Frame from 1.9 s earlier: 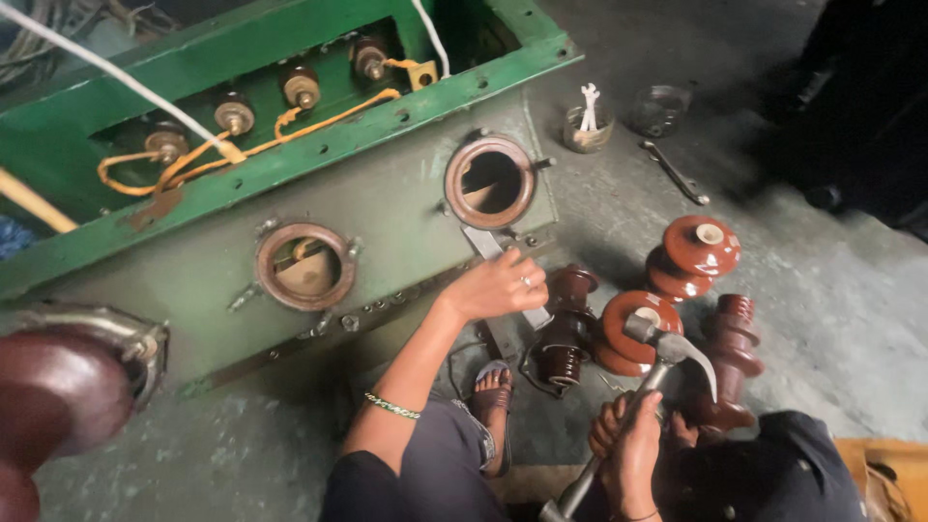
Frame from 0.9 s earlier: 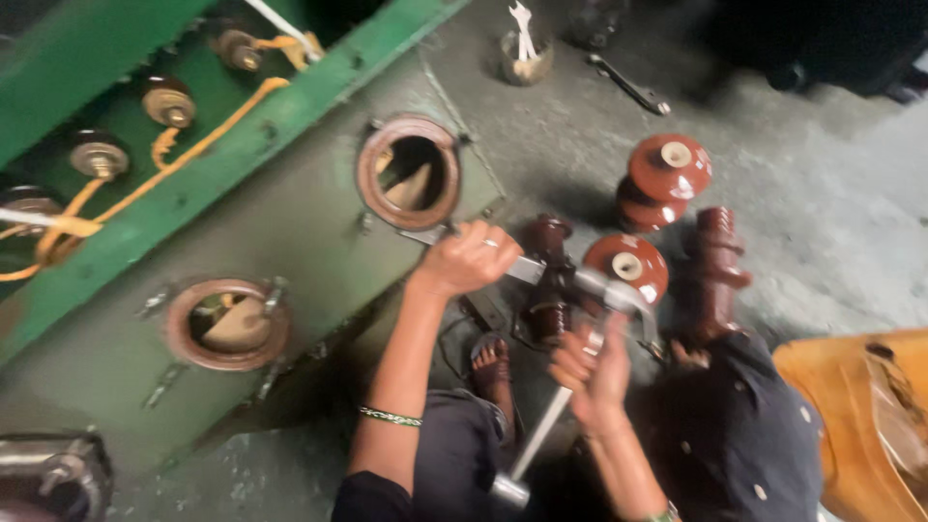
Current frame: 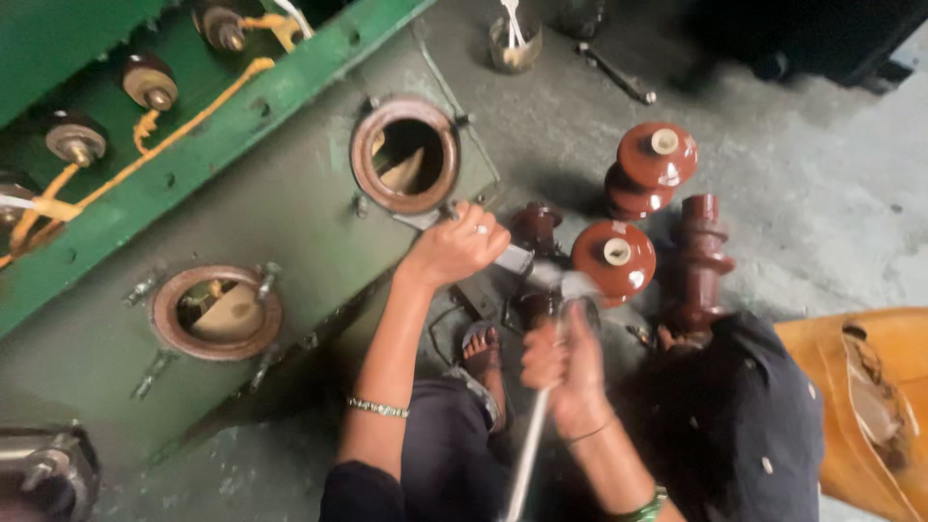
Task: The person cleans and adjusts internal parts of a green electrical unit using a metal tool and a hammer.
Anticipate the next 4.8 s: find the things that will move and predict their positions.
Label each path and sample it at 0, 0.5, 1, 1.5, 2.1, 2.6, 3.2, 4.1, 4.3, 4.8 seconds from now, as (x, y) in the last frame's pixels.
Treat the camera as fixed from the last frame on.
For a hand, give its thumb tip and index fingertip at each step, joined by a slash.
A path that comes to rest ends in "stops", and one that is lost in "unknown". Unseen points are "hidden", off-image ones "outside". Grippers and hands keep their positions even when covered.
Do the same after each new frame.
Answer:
steel claw hammer: (551, 362) (574, 360) (591, 373) (538, 367) (584, 377) (534, 361) (600, 392) (633, 390) (645, 380) (630, 371)
flat steel chisel: (467, 239) (470, 234) (462, 236) (465, 252) (463, 241) (463, 246) (467, 250) (487, 312) (438, 219) (445, 193)
left hand: (492, 237)/(484, 239) (492, 235)/(482, 238) (487, 238)/(479, 238) (490, 240)/(481, 240) (486, 240)/(478, 241) (490, 243)/(481, 245) (486, 241)/(480, 247) (501, 279)/(505, 300) (441, 232)/(436, 210) (471, 200)/(447, 184)
right hand: (600, 304)/(580, 335) (598, 303)/(579, 337) (610, 312)/(595, 346) (579, 309)/(566, 337) (603, 312)/(589, 344) (576, 308)/(564, 338) (617, 339)/(601, 370) (627, 348)/(632, 381) (624, 351)/(638, 377) (610, 355)/(609, 363)

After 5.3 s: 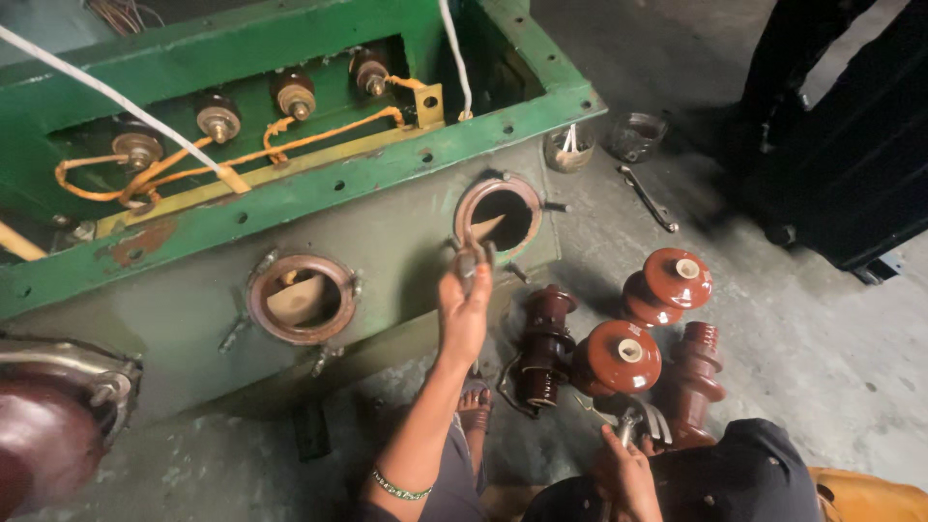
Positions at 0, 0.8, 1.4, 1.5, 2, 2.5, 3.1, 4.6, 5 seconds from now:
steel claw hammer: (625, 449) (597, 455) (610, 438) (609, 433) (641, 411) (677, 309) (283, 219) (271, 262) (305, 258)
flat steel chisel: (468, 261) (474, 377) (394, 302) (377, 262) (360, 226) (363, 219) (390, 224) hidden hidden
left hand: (488, 265)/(492, 259) (482, 357)/(485, 337) (335, 293)/(332, 226) (356, 250)/(318, 220) (328, 219)/(307, 225) (343, 211)/(341, 213) (417, 216)/(389, 207) (440, 208)/(430, 217) (446, 206)/(439, 213)
right hand: (607, 430)/(610, 446) (585, 463)/(586, 469) (604, 440)/(603, 458) (605, 437)/(602, 455) (632, 410)/(631, 430) (655, 331)/(652, 309) (266, 247)/(269, 198) (252, 306)/(234, 245) (295, 291)/(283, 242)

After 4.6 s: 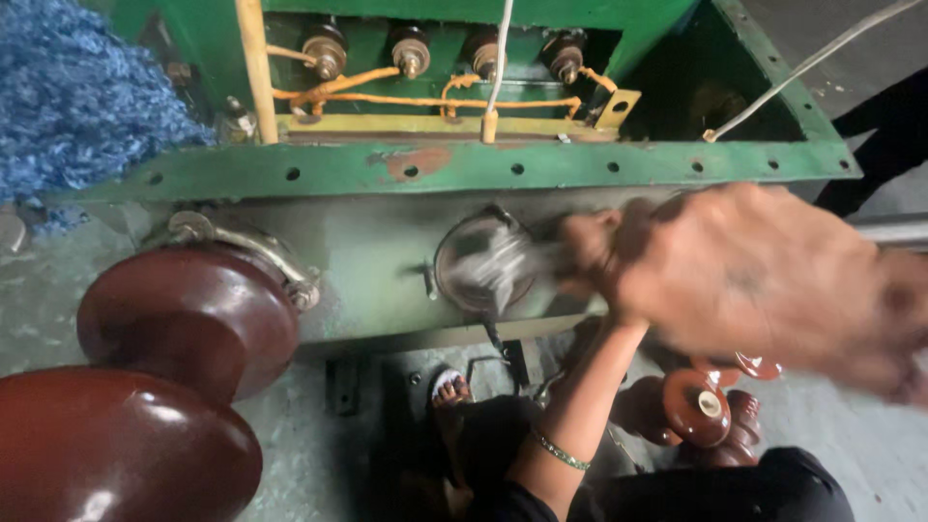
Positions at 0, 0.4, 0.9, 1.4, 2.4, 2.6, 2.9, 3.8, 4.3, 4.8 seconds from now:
steel claw hammer: (667, 249) (672, 253) (666, 231) (658, 244) (634, 258) (648, 245) (647, 294) (749, 332) (661, 259) (663, 245)
flat steel chisel: hidden hidden hidden (604, 217) (612, 230) (613, 232) (616, 236) (612, 238) (581, 222) (586, 222)
left hand: (660, 231)/(627, 233) (651, 229)/(625, 230) (633, 227)/(613, 225) (633, 224)/(630, 229) (639, 235)/(636, 232) (659, 242)/(651, 246) (663, 244)/(648, 246) (639, 262)/(623, 258) (652, 242)/(634, 238) (634, 227)/(636, 229)
right hand: (618, 284)/(598, 213) (646, 281)/(628, 225) (639, 265)/(618, 207) (682, 296)/(652, 237) (674, 312)/(622, 251) (666, 330)/(614, 254) (640, 318)/(605, 257) (689, 356)/(690, 270) (641, 294)/(618, 232) (683, 269)/(628, 215)

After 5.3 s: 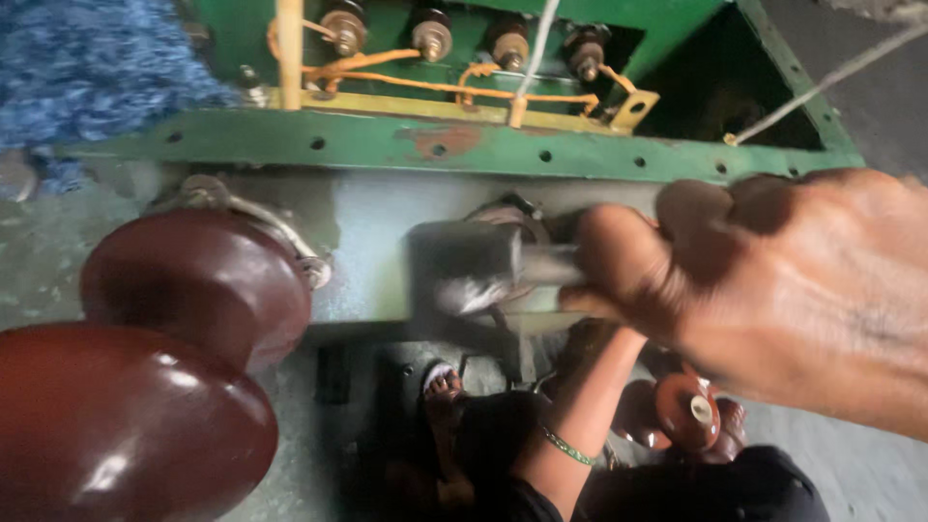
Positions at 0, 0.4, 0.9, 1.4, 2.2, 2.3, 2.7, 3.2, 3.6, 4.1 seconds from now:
steel claw hammer: (667, 273) (673, 300) outside outside (641, 506) (641, 506) (629, 496) (604, 480) (605, 471) (596, 472)
flat steel chisel: (606, 217) (610, 217) (664, 363) (607, 337) (621, 308) (632, 311) (629, 322) (632, 315) (641, 303) (687, 293)
brown cork gasket piece: (711, 247) (711, 247) (711, 247) (711, 247) (716, 270) (718, 267) (737, 264) (725, 269) (780, 273) (780, 273)
left hand: (655, 226)/(655, 231) (640, 234)/(639, 238) (693, 330)/(677, 324) (624, 300)/(613, 303) (632, 258)/(637, 266) (634, 263)/(639, 264) (632, 268)/(636, 276) (641, 258)/(642, 268) (669, 262)/(667, 275) (684, 314)/(686, 286)
right hand: (689, 304)/(653, 221) (683, 331)/(673, 234) outside/(813, 521) (664, 521)/outside (632, 506)/(621, 511) (631, 505)/(620, 510) (622, 491)/(610, 491) (596, 483)/(585, 478) (602, 480)/(587, 477) (584, 466)/(579, 462)

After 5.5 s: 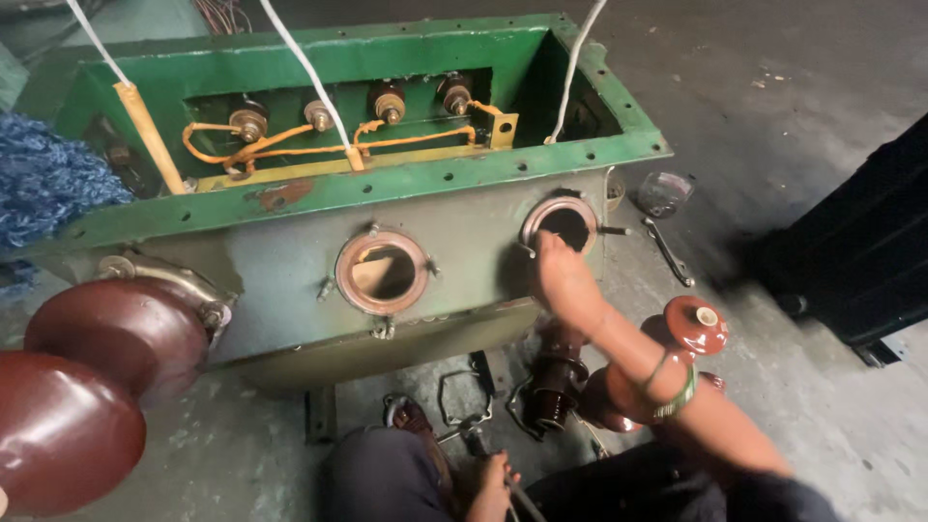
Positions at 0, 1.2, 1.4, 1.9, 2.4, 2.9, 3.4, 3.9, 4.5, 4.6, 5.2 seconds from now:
steel claw hammer: (508, 486) (550, 444) (551, 441) (570, 467) (580, 502) (563, 474) (675, 474) (733, 433) (751, 405) (759, 391) (802, 310)
flat steel chisel: hidden hidden hidden hidden outside (553, 490) (587, 426) (496, 206) (682, 152) (664, 159) (682, 158)
brown cork gasket piece: (558, 228) (560, 239) (568, 238) (606, 264) (680, 295) (749, 325) (813, 352) (813, 352) (813, 352) (813, 352) hidden
left hand: (509, 442)/(507, 444) (564, 436)/(547, 424) (563, 432)/(545, 415) (581, 436)/(565, 431) (582, 463)/(572, 467) (555, 429)/(549, 436) (609, 415)/(603, 416) (515, 200)/(513, 187) (723, 168)/(711, 165) (713, 158)/(706, 152) (706, 174)/(701, 146)
right hand: (546, 271)/(544, 239) (568, 236)/(574, 260) (582, 239)/(585, 260) (628, 273)/(633, 295) (838, 520)/(844, 517) (693, 518)/(708, 484) (663, 474)/(655, 481) (734, 445)/(713, 443) (747, 408)/(728, 407) (756, 397)/(737, 389) (806, 307)/(782, 315)

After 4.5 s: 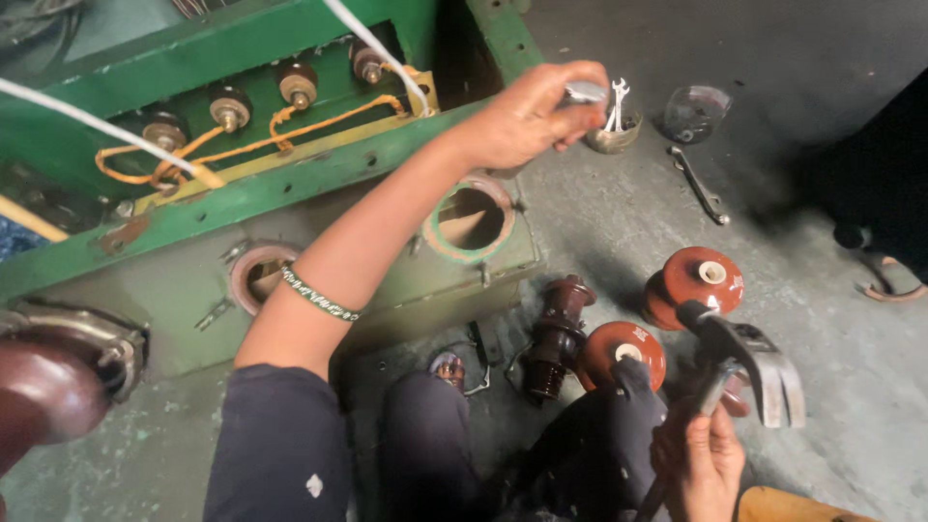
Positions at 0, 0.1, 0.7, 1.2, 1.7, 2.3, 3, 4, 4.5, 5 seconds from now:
steel claw hammer: (706, 409) (717, 392) (764, 292) (852, 137) (868, 138) (855, 152) (863, 153) (822, 175) (804, 173) hidden
flat steel chisel: (558, 109) (540, 120) (573, 112) (577, 123) (578, 123) (578, 129) (586, 120) (500, 161) (507, 132) (515, 127)
left hand: (611, 123)/(607, 116) (600, 109)/(600, 98) (608, 128)/(598, 88) (587, 137)/(572, 120) (587, 141)/(568, 122) (581, 144)/(566, 122) (590, 138)/(570, 117) (511, 166)/(503, 140) (512, 149)/(507, 114) (519, 145)/(506, 123)
right hand: (699, 414)/(680, 411) (710, 401)/(692, 388) (766, 290)/(741, 298) (863, 106)/(815, 156) (801, 84)/(779, 161) (880, 43)/(827, 138) (852, 50)/(798, 136) (873, 128)/(802, 200) (837, 89)/(778, 147) (812, 90)/(754, 167)

